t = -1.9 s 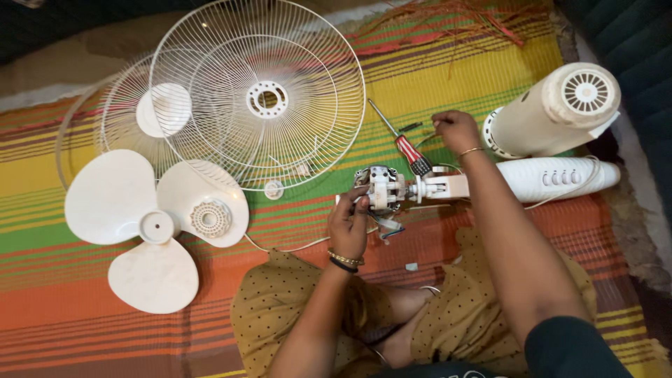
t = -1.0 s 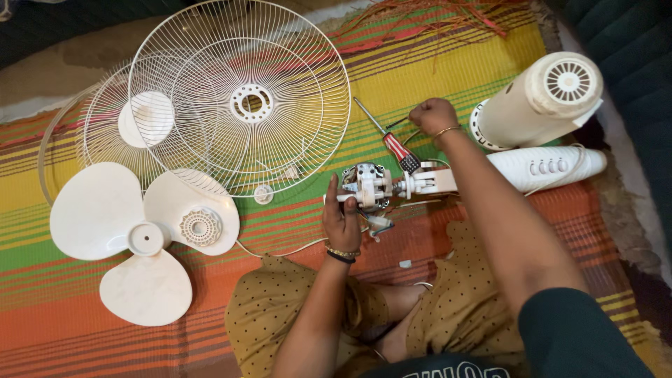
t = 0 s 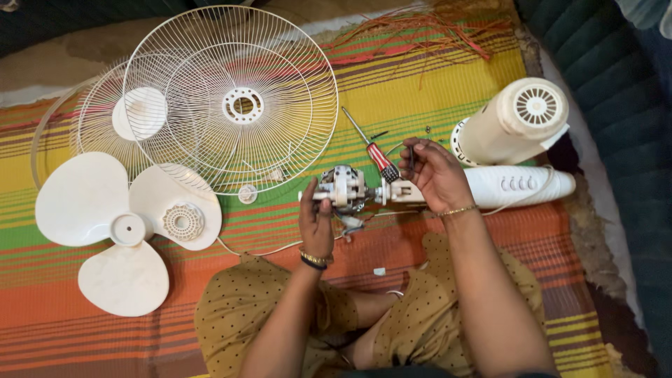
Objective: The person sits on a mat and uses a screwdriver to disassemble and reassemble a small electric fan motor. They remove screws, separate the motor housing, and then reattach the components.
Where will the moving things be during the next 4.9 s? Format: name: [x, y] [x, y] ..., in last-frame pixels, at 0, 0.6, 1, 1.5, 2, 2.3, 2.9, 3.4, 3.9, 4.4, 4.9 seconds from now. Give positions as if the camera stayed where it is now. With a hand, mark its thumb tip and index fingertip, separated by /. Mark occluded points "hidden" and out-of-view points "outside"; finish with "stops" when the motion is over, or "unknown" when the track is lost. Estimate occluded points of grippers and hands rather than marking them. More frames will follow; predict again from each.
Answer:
fan motor with attached white stand column: [344, 188] [351, 207] [352, 203] [352, 195] [351, 193] [351, 193] [351, 193] [351, 193] [355, 202] [358, 199] [362, 203]
long dark screw: [411, 159] [391, 174] [381, 182] [377, 181] [364, 196] [352, 201] [354, 201] [379, 179] [374, 162] [359, 170] [359, 156]
left hand: [327, 202]/[314, 180] [333, 227]/[324, 208] [335, 224]/[322, 204] [343, 215]/[309, 200] [350, 206]/[344, 185] [354, 206]/[351, 195] [346, 204]/[344, 201] [346, 204]/[344, 200] [329, 207]/[293, 195] [302, 198]/[308, 190] [290, 227]/[304, 202]
right hand: [420, 149]/[411, 145] [395, 166]/[387, 159] [385, 170]/[385, 168] [386, 173]/[387, 163] [380, 195]/[383, 184] [368, 201]/[368, 192] [367, 204]/[365, 194] [395, 173]/[393, 165] [387, 164]/[386, 164] [367, 168]/[372, 163] [371, 158]/[373, 154]

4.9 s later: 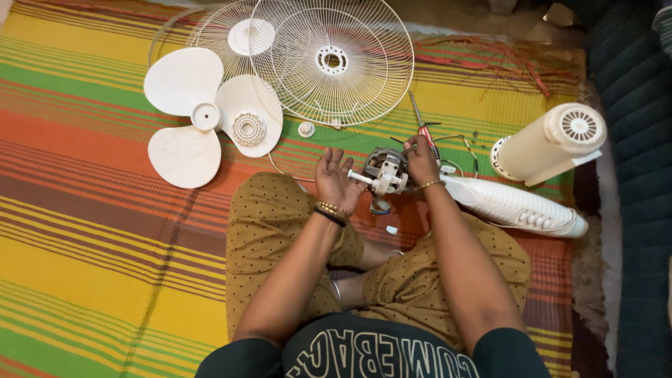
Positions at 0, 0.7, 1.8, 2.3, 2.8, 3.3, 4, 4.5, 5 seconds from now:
fan motor with attached white stand column: [386, 172] [452, 176] [432, 194] [401, 157] [421, 116] [422, 121] [386, 199] [299, 103] [265, 94]
long dark screw: [398, 141] [518, 133] [476, 128] hidden hidden hidden hidden hidden [341, 132]
left hand: [327, 151]/[343, 148] [363, 213]/[400, 143] [434, 290]/[391, 168] [431, 245]/[353, 142] [453, 175]/[389, 59] [433, 184]/[391, 73] [345, 237]/[405, 117] [277, 135]/[286, 65] [240, 110]/[260, 84]
right hand: [407, 145]/[410, 145] [521, 152]/[524, 146] [513, 143]/[494, 133] [473, 95]/[456, 112] [501, 78]/[491, 81] [526, 100]/[512, 98] [485, 104]/[466, 86] [424, 14]/[407, 29] [348, 122]/[351, 130]

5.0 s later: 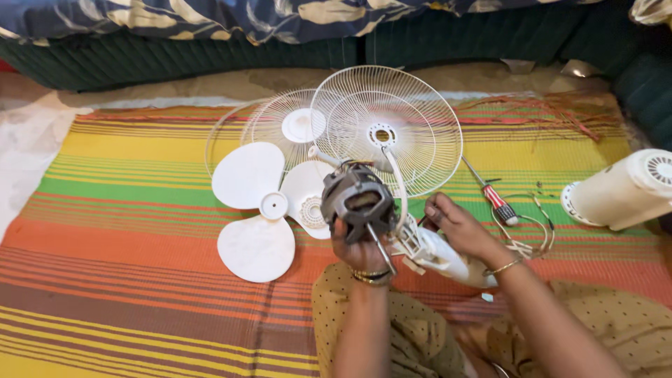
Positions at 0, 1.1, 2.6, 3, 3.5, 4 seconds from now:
fan motor with attached white stand column: [359, 203] [418, 207] [431, 228] stops
left hand: [337, 224]/[347, 192] [406, 207]/[405, 200] [431, 224]/[421, 219] [427, 224]/[412, 230] [424, 228]/[412, 225] [424, 229]/[415, 226]
right hand: [429, 210]/[431, 216] [484, 227]/[489, 224] [500, 234]/[507, 229] [497, 228]/[504, 228] [462, 253]/[461, 245] [459, 256]/[459, 252]

